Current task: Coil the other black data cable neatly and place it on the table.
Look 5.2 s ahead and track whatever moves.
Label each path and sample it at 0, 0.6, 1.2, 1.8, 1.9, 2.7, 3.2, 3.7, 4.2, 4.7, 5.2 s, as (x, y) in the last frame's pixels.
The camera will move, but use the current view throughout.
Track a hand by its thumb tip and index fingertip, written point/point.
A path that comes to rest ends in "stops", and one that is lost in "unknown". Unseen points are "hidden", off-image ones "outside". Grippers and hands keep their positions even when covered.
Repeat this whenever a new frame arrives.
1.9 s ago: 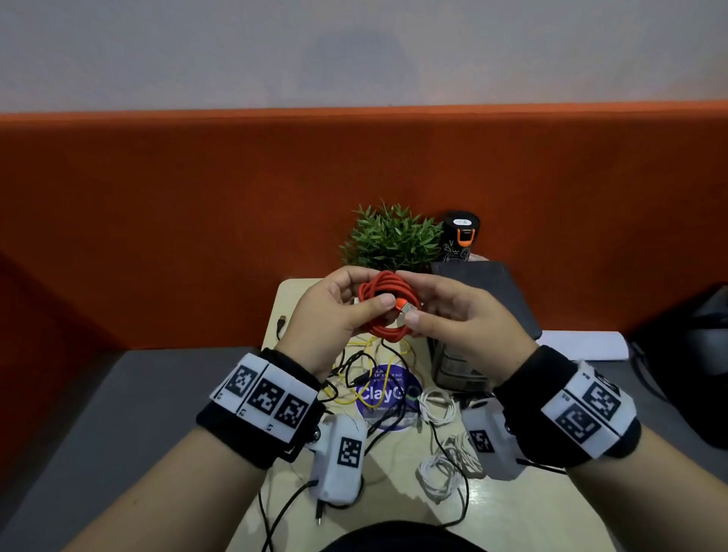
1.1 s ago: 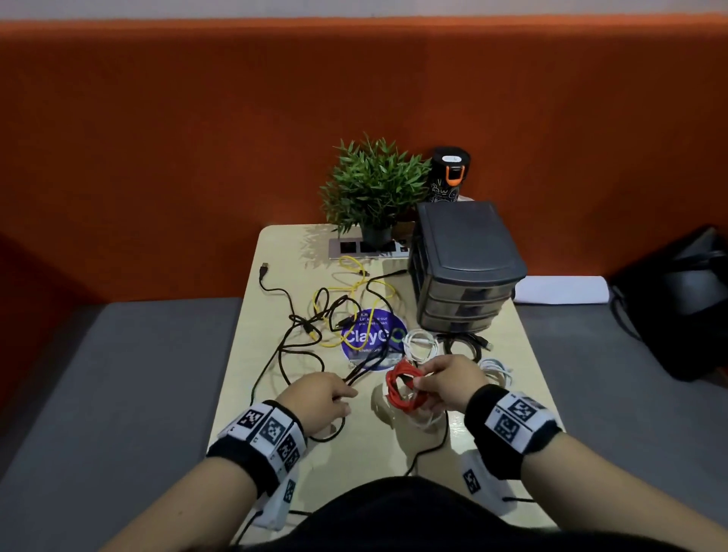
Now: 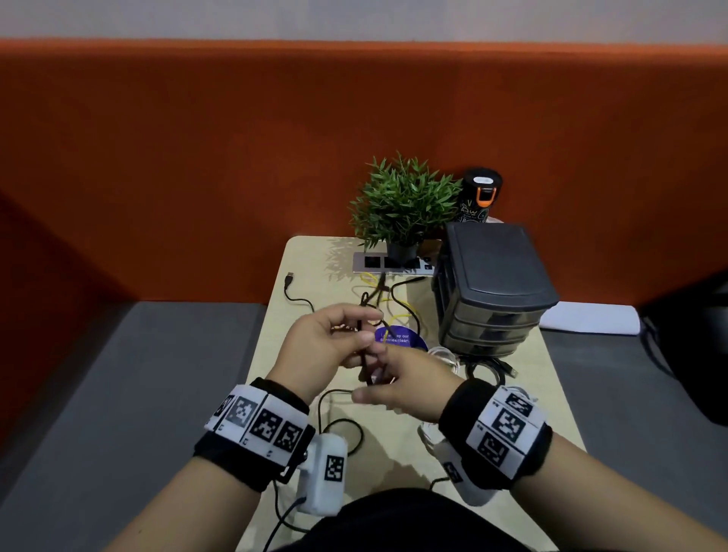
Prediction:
thick black data cable: (369, 322) (381, 305) (397, 270) (364, 327) (373, 329) (373, 315) (418, 320) (399, 350) (403, 334) (375, 288) (341, 273)
left hand: (366, 335)/(378, 316) (367, 323)/(383, 326) (343, 322)/(349, 327) (362, 286)/(359, 294) (367, 277)/(366, 281) (329, 226)/(351, 256) (328, 251)/(341, 278) (349, 231)/(351, 264) (355, 233)/(395, 241) (356, 204)/(388, 208) (337, 204)/(368, 205)
right hand: (353, 393)/(348, 370) (419, 266)/(406, 257) (520, 199)/(506, 193) (387, 279)/(391, 209) (372, 294)/(356, 259) (372, 261)/(359, 203) (457, 195)/(438, 213) (371, 233)/(352, 190) (432, 181)/(420, 195) (376, 256)/(351, 235) (340, 293)/(319, 267)

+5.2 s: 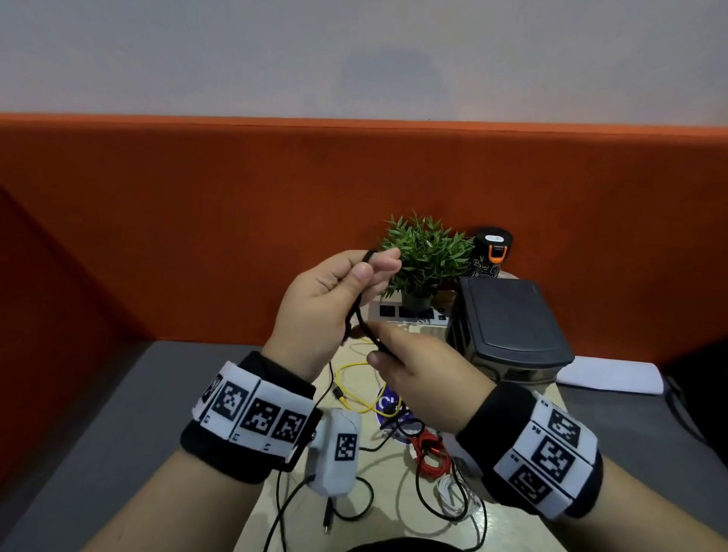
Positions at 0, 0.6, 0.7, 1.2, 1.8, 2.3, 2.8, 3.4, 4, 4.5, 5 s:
thick black data cable: (370, 330) (406, 345) (405, 344) (368, 318) (388, 327) (368, 292) (373, 420) (388, 325) (367, 359) (391, 364) (382, 308)
yellow cable: (359, 385) (359, 385) (359, 385) (359, 385) (359, 385) (359, 385) (335, 398) (353, 405) (354, 449) (401, 449) (375, 416)
left hand: (367, 267)/(394, 269) (379, 271)/(384, 308) (374, 266)/(395, 305) (336, 239)/(385, 241) (333, 261)/(364, 277) (336, 241)/(376, 245) (360, 270)/(376, 264) (349, 259)/(358, 291) (357, 241)/(379, 256) (387, 307)/(370, 292) (340, 272)/(324, 262)
right hand: (365, 347)/(345, 321) (375, 292)/(396, 294) (373, 278)/(406, 272) (377, 272)/(347, 262) (404, 252)/(385, 278) (367, 298)/(351, 302) (341, 349)/(338, 354) (377, 255)/(382, 253) (356, 343)/(337, 323) (424, 326)/(388, 302) (416, 314)/(406, 296)

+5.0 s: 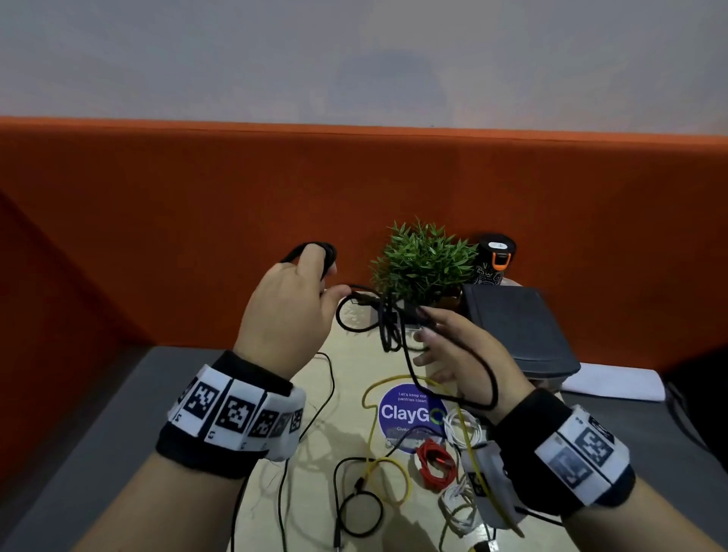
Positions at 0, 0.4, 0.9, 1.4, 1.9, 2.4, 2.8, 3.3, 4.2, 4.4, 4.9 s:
thick black data cable: (389, 319) (372, 284) (371, 298) (385, 297) (389, 306) (400, 293) (418, 301) (399, 283) (389, 191) (408, 195) (398, 241)
yellow cable: (392, 438) (371, 476) stops
left hand: (347, 282)/(331, 272) (323, 267)/(311, 260) (338, 272)/(321, 265) (351, 267)/(338, 267) (376, 280)/(361, 287) (400, 283)/(378, 282) (391, 302)/(374, 310) (385, 271)/(370, 284) (343, 169)/(331, 207) (360, 172)/(345, 210) (368, 251)/(350, 275)
right hand: (423, 325)/(413, 305) (472, 314)/(412, 325) (434, 329)/(437, 309) (435, 289)/(420, 283) (425, 299)/(446, 273) (393, 312)/(398, 318) (484, 240)/(467, 261) (429, 281)/(418, 208) (398, 283)/(415, 255) (372, 297)/(355, 285) (431, 265)/(416, 271)

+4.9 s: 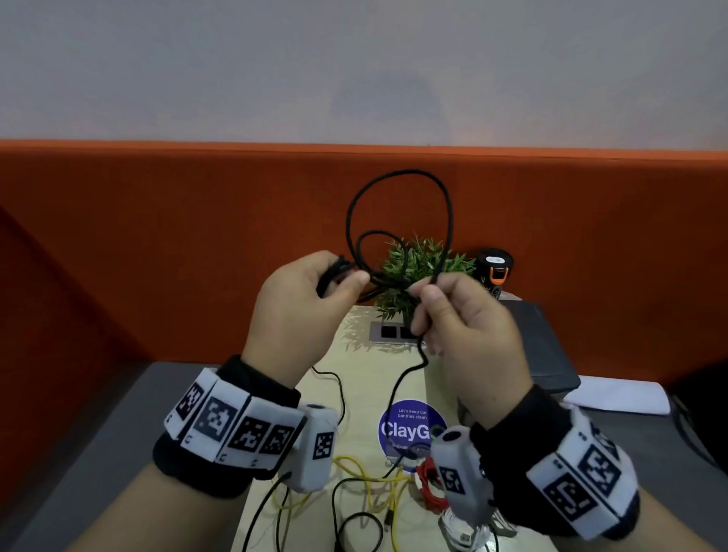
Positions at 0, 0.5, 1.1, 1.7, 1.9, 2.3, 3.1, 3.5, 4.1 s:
thick black data cable: (392, 262) (427, 290) (348, 260) (397, 287) (387, 285) (381, 281) (393, 334) (407, 293) (387, 309)
left hand: (363, 271)/(346, 296) (375, 287)/(368, 310) (292, 244)/(282, 278) (361, 280)/(350, 313) (354, 253)/(343, 291) (384, 299)/(375, 328) (336, 296)/(318, 312) (333, 302)/(326, 317) (391, 341)/(385, 352)
right hand: (426, 285)/(411, 291) (434, 294)/(423, 282) (499, 278)/(481, 286) (451, 285)/(433, 260) (386, 345)/(374, 315) (414, 273)/(388, 335) (412, 344)/(417, 352) (452, 270)/(448, 303) (397, 287)/(403, 328)

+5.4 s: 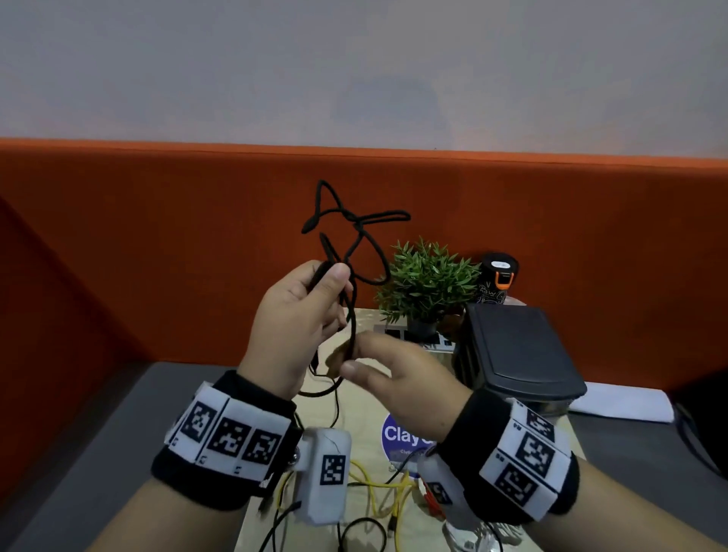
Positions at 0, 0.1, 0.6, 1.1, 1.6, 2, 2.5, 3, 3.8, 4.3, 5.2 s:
thick black data cable: (347, 256) (342, 255) (402, 326) (355, 243) (404, 299) (372, 285) (390, 295) (386, 317) (351, 303) (372, 278) (387, 273)
left hand: (343, 265)/(345, 293) (337, 265)/(339, 290) (390, 366)/(377, 370) (326, 258)/(312, 285) (351, 316)/(338, 330) (314, 289)/(302, 303) (363, 306)/(341, 325) (354, 347)/(337, 351) (302, 270)/(297, 262) (306, 225)/(301, 245) (347, 276)/(338, 286)
right hand: (336, 365)/(328, 358) (359, 342)/(349, 355) (456, 246)/(438, 249) (410, 342)/(409, 357) (442, 285)/(428, 315) (463, 338)/(431, 349) (389, 327)/(385, 289) (384, 311)/(378, 306) (451, 305)/(446, 314) (416, 331)/(402, 329) (396, 307)/(397, 327)

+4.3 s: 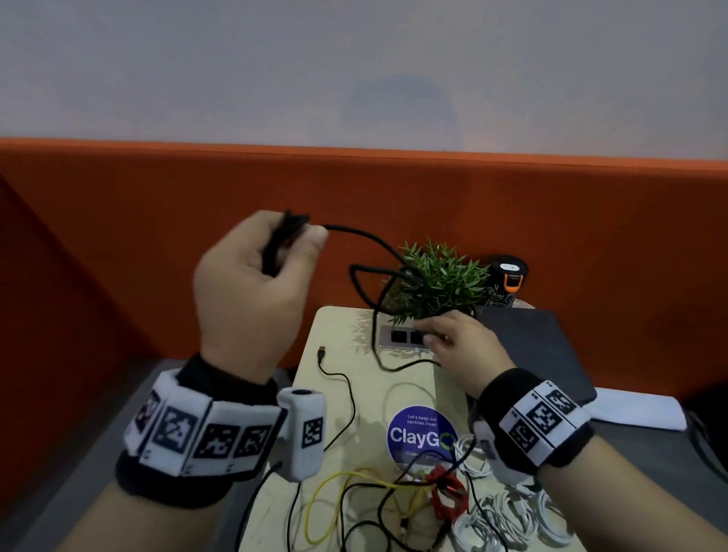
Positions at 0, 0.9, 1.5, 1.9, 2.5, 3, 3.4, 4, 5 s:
thick black data cable: (381, 279) (396, 274) (403, 288) (408, 263) (412, 325) (415, 314) (386, 303) (392, 296) (399, 265)
left hand: (318, 225)/(313, 245) (357, 276)/(348, 286) (368, 349)/(367, 349) (350, 332)/(338, 343) (418, 313)/(412, 304) (366, 296)/(354, 310) (324, 280)/(312, 301) (345, 252)/(325, 282) (318, 326)/(313, 323)
right hand: (424, 332)/(410, 330) (405, 308)/(406, 328) (449, 270)/(434, 293) (506, 248)/(496, 252) (409, 321)/(407, 333) (421, 356)/(406, 306) (447, 304)/(436, 315) (441, 310)/(412, 299) (529, 261)/(518, 268)

